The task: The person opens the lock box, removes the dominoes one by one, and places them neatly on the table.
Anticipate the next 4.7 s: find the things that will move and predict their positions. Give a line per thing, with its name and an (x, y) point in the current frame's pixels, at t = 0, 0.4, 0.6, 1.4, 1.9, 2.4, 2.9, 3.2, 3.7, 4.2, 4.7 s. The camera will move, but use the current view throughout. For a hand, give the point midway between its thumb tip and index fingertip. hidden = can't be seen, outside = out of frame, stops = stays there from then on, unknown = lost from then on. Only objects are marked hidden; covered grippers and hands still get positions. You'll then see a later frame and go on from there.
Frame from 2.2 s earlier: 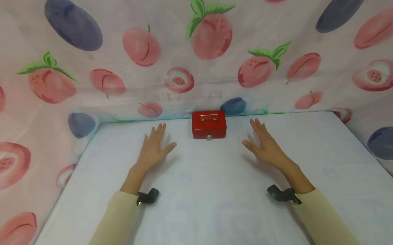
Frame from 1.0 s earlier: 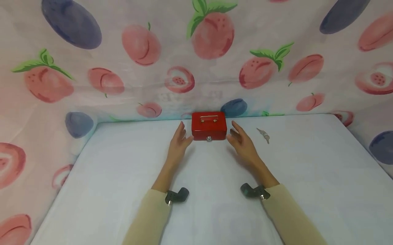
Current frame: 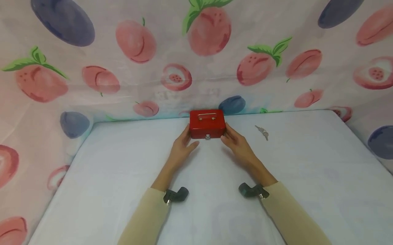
red metal lock box: (207, 124) (208, 127) (208, 128) (208, 130) (208, 130) (208, 131) (207, 134) (207, 137) (207, 142) (208, 147) (208, 155)
left hand: (196, 132) (194, 132) (193, 133) (194, 132) (194, 133) (195, 133) (193, 136) (193, 139) (192, 144) (192, 150) (192, 158)
right hand: (224, 129) (226, 130) (225, 132) (224, 132) (225, 133) (225, 133) (224, 136) (224, 140) (224, 144) (225, 150) (226, 158)

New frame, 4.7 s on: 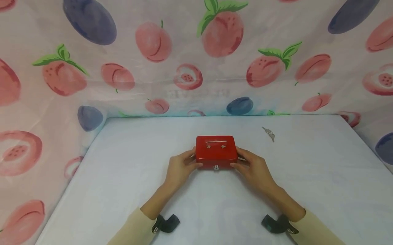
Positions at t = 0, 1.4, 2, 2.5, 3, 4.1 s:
red metal lock box: (216, 152) (217, 161) stops
left hand: (200, 155) (201, 165) (200, 161) stops
right hand: (233, 156) (235, 166) (236, 166) (233, 162) stops

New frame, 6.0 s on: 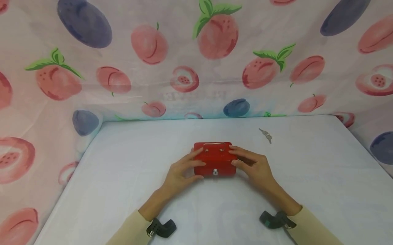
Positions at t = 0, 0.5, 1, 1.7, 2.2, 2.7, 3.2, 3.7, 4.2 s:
red metal lock box: (215, 159) (215, 158) (214, 155) (213, 152) (213, 148) stops
left hand: (205, 169) (204, 167) (201, 164) (202, 158) (202, 152) (203, 147) stops
right hand: (232, 157) (234, 154) (230, 160) (230, 155) (228, 151) (228, 148) (228, 148) (229, 147) (231, 144)

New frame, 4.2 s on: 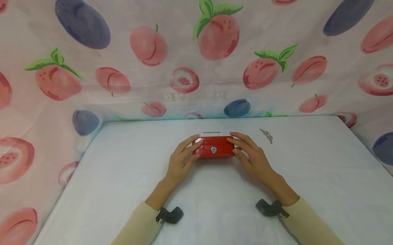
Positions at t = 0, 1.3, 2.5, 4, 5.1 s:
small silver keys on a ring: (267, 135) (267, 135) (268, 134) (271, 128) (252, 127)
right hand: (232, 145) (267, 126) (268, 131) (270, 126) (250, 126)

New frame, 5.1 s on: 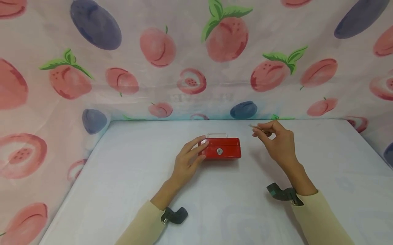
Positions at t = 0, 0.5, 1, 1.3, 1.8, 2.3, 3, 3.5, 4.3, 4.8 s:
small silver keys on a ring: (260, 129) (251, 134) (243, 140) (239, 143) (231, 150) (229, 151) (227, 151) stops
right hand: (257, 128) (248, 134) (240, 140) (235, 144) (228, 152) (224, 152) (222, 154) (222, 153) stops

